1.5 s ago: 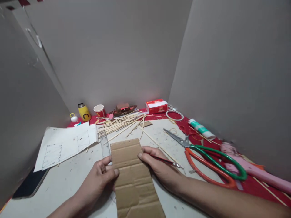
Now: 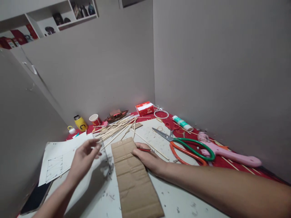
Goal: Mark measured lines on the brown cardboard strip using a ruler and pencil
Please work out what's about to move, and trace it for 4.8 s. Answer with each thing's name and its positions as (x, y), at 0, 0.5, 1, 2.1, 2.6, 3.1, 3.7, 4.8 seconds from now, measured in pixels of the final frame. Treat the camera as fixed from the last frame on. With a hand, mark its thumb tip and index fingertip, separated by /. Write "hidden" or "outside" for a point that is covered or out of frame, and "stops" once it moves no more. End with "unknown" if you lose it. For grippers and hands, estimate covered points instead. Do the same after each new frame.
brown cardboard strip: (133, 176) (131, 172) (131, 170) hidden hidden (131, 171) (130, 169) (133, 182)
brown and red model boat: (117, 116) (117, 115) (118, 114) outside outside (164, 104) (119, 113) (119, 117)

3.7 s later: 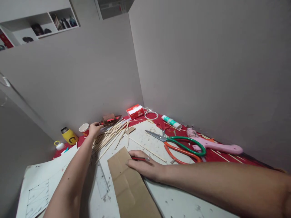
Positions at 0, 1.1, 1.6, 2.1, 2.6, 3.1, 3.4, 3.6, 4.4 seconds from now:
brown cardboard strip: (129, 183) (133, 199) (136, 207) outside stops
clear plastic ruler: (101, 177) (101, 177) (92, 172) (89, 188) (115, 169) (126, 149) (124, 153) (125, 157) (122, 158)
red and black pencil: (140, 159) (145, 160) (142, 165) (146, 170) (150, 150) (155, 138) (154, 140) (152, 146) (145, 160)
left hand: (103, 121)/(101, 121) (99, 171)/(93, 162) (99, 164)/(95, 161) (97, 174)/(82, 157) (110, 173)/(115, 170) (116, 182)/(117, 173) (112, 162)/(113, 160) (123, 175)/(123, 177) (114, 166)/(116, 172)
right hand: (128, 166)/(121, 165) (128, 172)/(124, 174) (130, 178)/(128, 180) (128, 173)/(138, 176) (124, 154)/(129, 154) (134, 138)/(135, 138) (134, 142)/(135, 141) (130, 147)/(132, 147) (130, 165)/(123, 151)

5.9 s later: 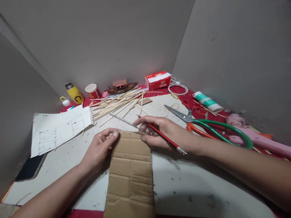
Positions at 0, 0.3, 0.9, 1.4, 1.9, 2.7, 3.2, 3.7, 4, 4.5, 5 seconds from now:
brown cardboard strip: (131, 174) (129, 170) (128, 171) (128, 171) (129, 172) (135, 179) stops
clear plastic ruler: (130, 124) (132, 123) (139, 116) (138, 116) (138, 114) (137, 129) (150, 137) (147, 143) (147, 142) (145, 145) (145, 145)
red and black pencil: (163, 135) (160, 134) (166, 124) (167, 125) (167, 126) (165, 134) (162, 139) (187, 151) (175, 149) (182, 156) (182, 154)
left hand: (122, 133)/(123, 135) (121, 135)/(126, 135) (121, 137)/(125, 132) (122, 138)/(126, 132) (121, 136)/(123, 133) (108, 122)/(109, 118) (134, 137)/(134, 139) (134, 142)/(137, 145) (134, 142)/(137, 144) (127, 139)/(131, 140) outside/(147, 187)
right hand: (142, 139)/(134, 130) (140, 134)/(133, 125) (149, 121)/(141, 110) (148, 123)/(139, 113) (148, 124)/(141, 112) (149, 129)/(138, 123) (148, 136)/(135, 127) (160, 140)/(152, 125) (161, 148)/(151, 133) (165, 151)/(155, 141) (164, 149)/(154, 139)

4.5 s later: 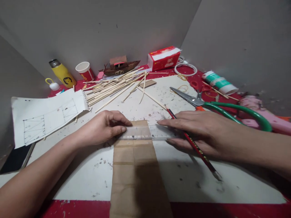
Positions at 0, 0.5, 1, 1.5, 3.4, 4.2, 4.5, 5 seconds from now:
red and black pencil: (192, 142) (193, 140) (190, 141) (189, 143) (193, 147) (219, 151) (191, 144) (197, 144)
left hand: (127, 126)/(132, 126) outside/(150, 176) outside/(155, 173) (139, 195)/(142, 158) (140, 194)/(138, 160) (143, 198)/(136, 155) (151, 201)/(134, 151) (151, 202)/(137, 153)
right hand: (171, 137)/(159, 126) (171, 135)/(159, 125) (171, 136)/(158, 127) (170, 136)/(157, 128) (168, 136)/(160, 131) (172, 149)/(150, 144) (143, 143)/(138, 145) (146, 139)/(144, 140)

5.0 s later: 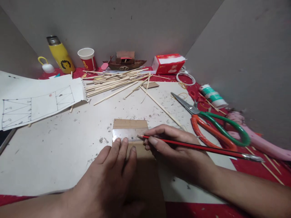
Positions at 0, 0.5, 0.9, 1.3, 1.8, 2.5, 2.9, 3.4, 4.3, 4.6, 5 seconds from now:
brown cardboard strip: (135, 170) (135, 170) (135, 170) (135, 170) (135, 170) (135, 170) (135, 170) (135, 170) (137, 166) (133, 159) (130, 156)
clear plastic ruler: (147, 135) (149, 134) (148, 134) (149, 134) (149, 134) (150, 134) (147, 134) (147, 133) (140, 114) (145, 102) (147, 101)
red and black pencil: (200, 148) (196, 162) (194, 166) (194, 163) (196, 162) (196, 162) (194, 148) (182, 144) (192, 140) (198, 135) (185, 130)
left hand: (144, 201)/(134, 151) (142, 200)/(135, 151) (144, 201)/(135, 150) (143, 199)/(135, 150) (142, 201)/(135, 150) (142, 201)/(135, 151) (133, 197)/(134, 152) (132, 195)/(135, 151) (123, 135)/(116, 126) (117, 127)/(111, 123) (115, 127)/(107, 122)
right hand: (147, 138)/(144, 138) (146, 146)/(139, 148) (144, 147)/(138, 149) (144, 145)/(139, 149) (144, 146)/(139, 151) (143, 147)/(138, 149) (160, 131)/(151, 121) (164, 138)/(148, 127) (154, 133)/(146, 117) (161, 122)/(155, 104) (163, 119)/(157, 98)

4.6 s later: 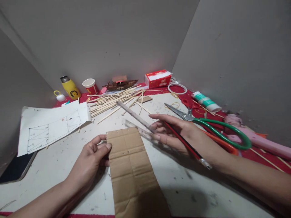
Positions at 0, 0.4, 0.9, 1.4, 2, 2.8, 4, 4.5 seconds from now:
brown cardboard strip: (133, 171) (131, 169) (131, 174) (128, 188) (126, 190) (126, 183) (133, 187) (139, 185)
clear plastic ruler: (138, 119) (140, 117) (137, 119) (133, 134) (132, 130) (134, 129) (139, 122) (138, 121)
red and black pencil: (186, 144) (176, 140) (172, 140) (168, 149) (168, 148) (171, 148) (174, 144) (175, 143)
left hand: (116, 142)/(112, 139) (114, 143)/(109, 138) (115, 143)/(111, 138) (115, 147)/(110, 139) (114, 152)/(115, 140) (114, 149)/(114, 138) (116, 149)/(114, 136) (109, 141)/(105, 129)
right hand: (152, 135)/(147, 119) (155, 131)/(148, 114) (152, 133)/(146, 118) (149, 146)/(140, 131) (148, 143)/(140, 128) (149, 142)/(143, 128) (153, 135)/(146, 122) (152, 135)/(147, 121)

